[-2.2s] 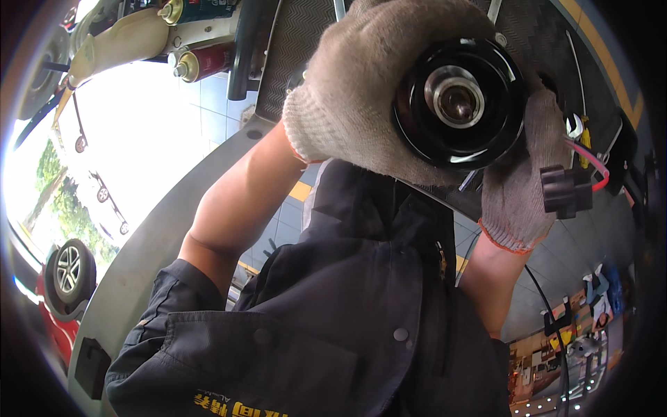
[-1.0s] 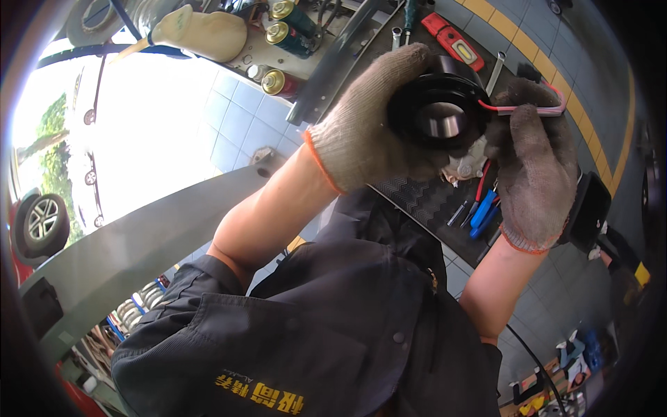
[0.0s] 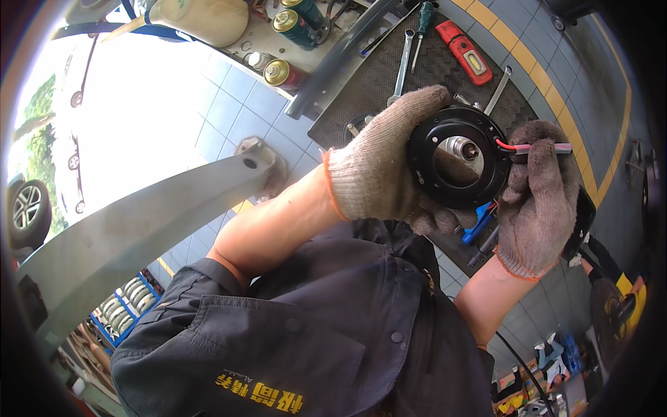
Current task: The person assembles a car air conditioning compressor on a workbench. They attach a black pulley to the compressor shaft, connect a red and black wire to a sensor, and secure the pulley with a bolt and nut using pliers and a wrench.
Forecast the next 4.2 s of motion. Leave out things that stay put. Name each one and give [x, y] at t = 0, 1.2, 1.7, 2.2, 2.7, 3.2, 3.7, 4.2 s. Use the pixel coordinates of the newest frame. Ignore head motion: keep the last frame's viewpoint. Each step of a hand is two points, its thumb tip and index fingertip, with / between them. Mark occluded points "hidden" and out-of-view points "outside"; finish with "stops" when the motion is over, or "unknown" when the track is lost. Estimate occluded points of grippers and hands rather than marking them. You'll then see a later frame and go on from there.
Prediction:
glossy black clutch coil with red wire: [459, 157] [452, 179] [449, 209] [441, 232] [442, 252] [457, 188] [460, 161] [453, 164]
left hand: [431, 90]/[481, 168] [444, 215]/[469, 160] [446, 154]/[469, 199] [445, 192]/[458, 225] [430, 270]/[457, 237] [452, 210]/[505, 160] [460, 180]/[504, 136] [453, 186]/[497, 134]
right hand: [538, 139]/[526, 123] [526, 175]/[522, 152] [488, 207]/[486, 176] [473, 238]/[468, 213] [448, 270]/[469, 238] [478, 217]/[480, 200] [506, 204]/[486, 174] [496, 219]/[488, 189]

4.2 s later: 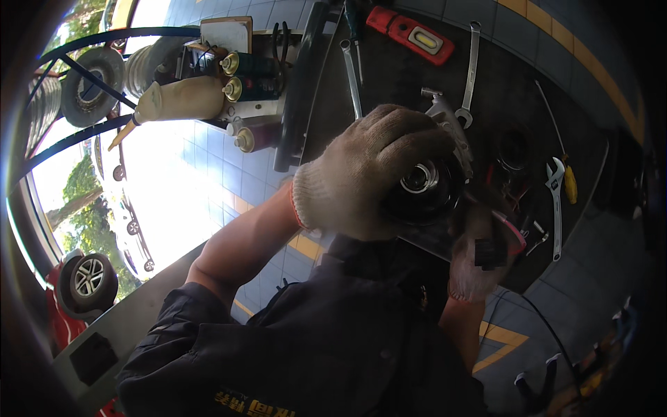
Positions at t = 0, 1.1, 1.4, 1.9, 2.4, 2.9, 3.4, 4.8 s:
glossy black clutch coil with red wire: [422, 186] [406, 184] [409, 183] [411, 185] [428, 183] [432, 186] [431, 187] [420, 176]
left hand: [425, 214]/[452, 136] [408, 188]/[439, 137] [414, 187]/[443, 130] [417, 195]/[437, 130] [439, 210]/[447, 128] [439, 203]/[446, 128] [439, 209]/[454, 134] [422, 211]/[425, 106]
right hand: [502, 232]/[488, 195] [439, 228]/[453, 205] [481, 233]/[481, 205] [480, 213]/[483, 194] [501, 216]/[505, 186] [505, 208]/[506, 179] [495, 218]/[501, 192] [409, 202]/[418, 109]

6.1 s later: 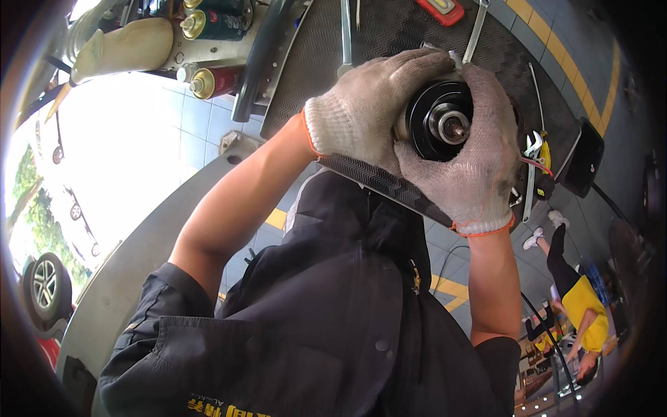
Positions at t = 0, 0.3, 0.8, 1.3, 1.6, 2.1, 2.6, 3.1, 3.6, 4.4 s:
glossy black clutch coil with red wire: [444, 122] [446, 128] [454, 127] [456, 128] [457, 129] [450, 128] [450, 128] [450, 128] [450, 128] hidden
worn grey clutch coil with connector: [507, 119] [507, 119] [507, 119] [507, 119] [497, 109] [560, 195] [549, 304] [527, 345] [504, 380] [485, 334]
left hand: [413, 159]/[447, 58] [417, 172]/[442, 55] [441, 158]/[467, 79] [445, 152]/[479, 77] [442, 158]/[474, 62] [380, 168]/[382, 60] [373, 171]/[401, 78] [339, 176]/[354, 79] [351, 205]/[374, 117] [445, 334]/[492, 278]
right hand: [410, 135]/[467, 65] [419, 214]/[481, 176] [432, 220]/[483, 194] [470, 192]/[504, 169] [482, 128]/[515, 100] [575, 213]/[563, 160] [564, 321]/[558, 229] [544, 354]/[547, 248] [540, 382]/[534, 291] [553, 317]/[546, 255]

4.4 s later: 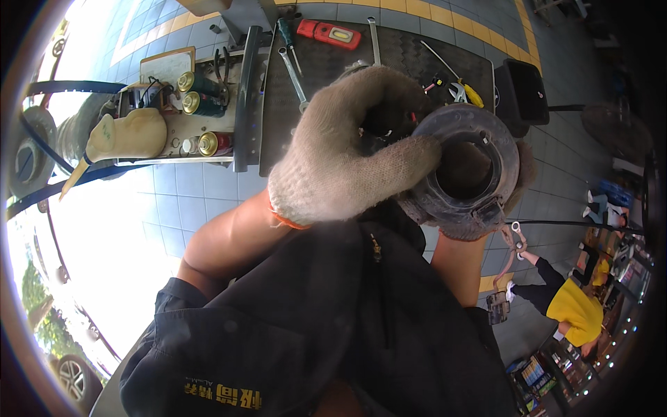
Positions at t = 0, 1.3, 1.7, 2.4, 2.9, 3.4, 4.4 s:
glossy black clutch coil with red wire: hidden [370, 93] [378, 91] [256, 164] [255, 166] [289, 166] [295, 176]
worn grey clutch coil with connector: [463, 167] [492, 158] [484, 147] [433, 110] [426, 106] [421, 111] [420, 108]
left hand: [410, 151]/[411, 111] [376, 122]/[357, 52] [390, 116]/[373, 49] [260, 168]/[256, 145] [212, 174]/[270, 135] [259, 156]/[296, 129] [262, 157]/[319, 139]
right hand: [532, 156]/[483, 122] [530, 155]/[478, 130] [520, 144]/[469, 131] [493, 96]/[417, 111] [473, 76]/[411, 94] [473, 78]/[408, 93] [493, 79]/[402, 95]

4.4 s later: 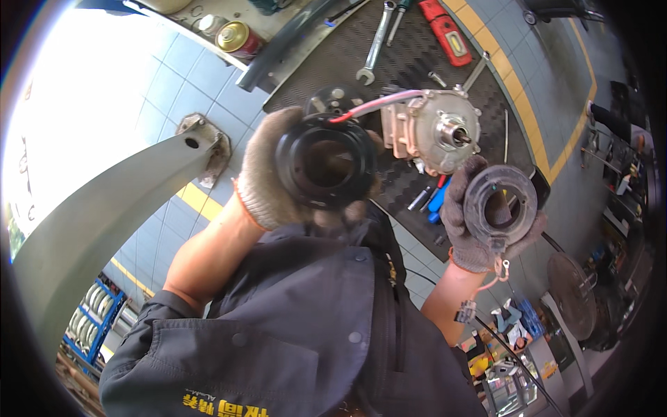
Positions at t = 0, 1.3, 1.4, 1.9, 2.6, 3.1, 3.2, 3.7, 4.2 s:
glossy black clutch coil with red wire: [325, 162] [276, 149] [272, 144] [242, 150] [234, 161] [225, 160] [231, 156] [283, 133] [317, 129]
worn grey clutch coil with connector: [500, 205] [441, 130] [447, 137] [458, 146] [476, 163] [465, 146] [462, 141] [440, 107] [445, 121]
left hand: [294, 102]/[377, 136] [227, 122]/[311, 133] [218, 123]/[308, 141] [219, 135]/[275, 156] [212, 144]/[263, 161] [204, 145]/[255, 160] [196, 141]/[252, 152] [262, 95]/[326, 110] [295, 83]/[352, 106]
right hand: [552, 223]/[480, 161] [469, 181]/[470, 113] [467, 184]/[475, 130] [453, 181]/[466, 113] [454, 173]/[497, 125] [444, 193]/[495, 115] [453, 196]/[489, 112] [445, 162]/[458, 102] [448, 160]/[466, 100]

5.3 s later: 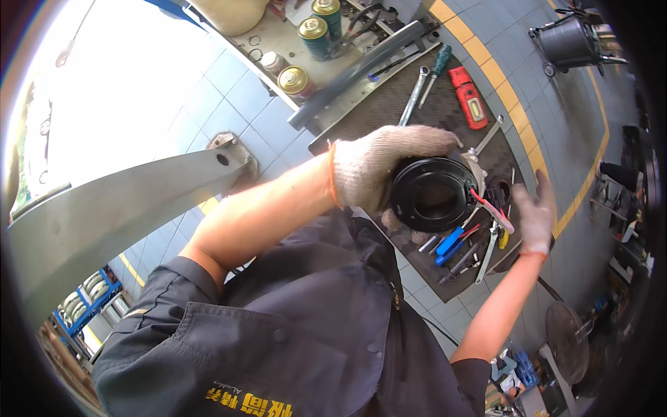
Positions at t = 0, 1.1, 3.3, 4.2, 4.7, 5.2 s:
glossy black clutch coil with red wire: [434, 194] [499, 242] [473, 199] [436, 189] stops
left hand: [463, 160]/[451, 204] [538, 167]/[499, 180] [211, 156]/[231, 140] [432, 211]/[468, 163] [432, 209]/[469, 163] [422, 175]/[445, 151]
right hand: [519, 186]/[538, 171] [473, 259]/[517, 218] [443, 196]/[506, 180] [459, 197]/[457, 175] [457, 199]/[454, 176] [463, 187]/[459, 170]

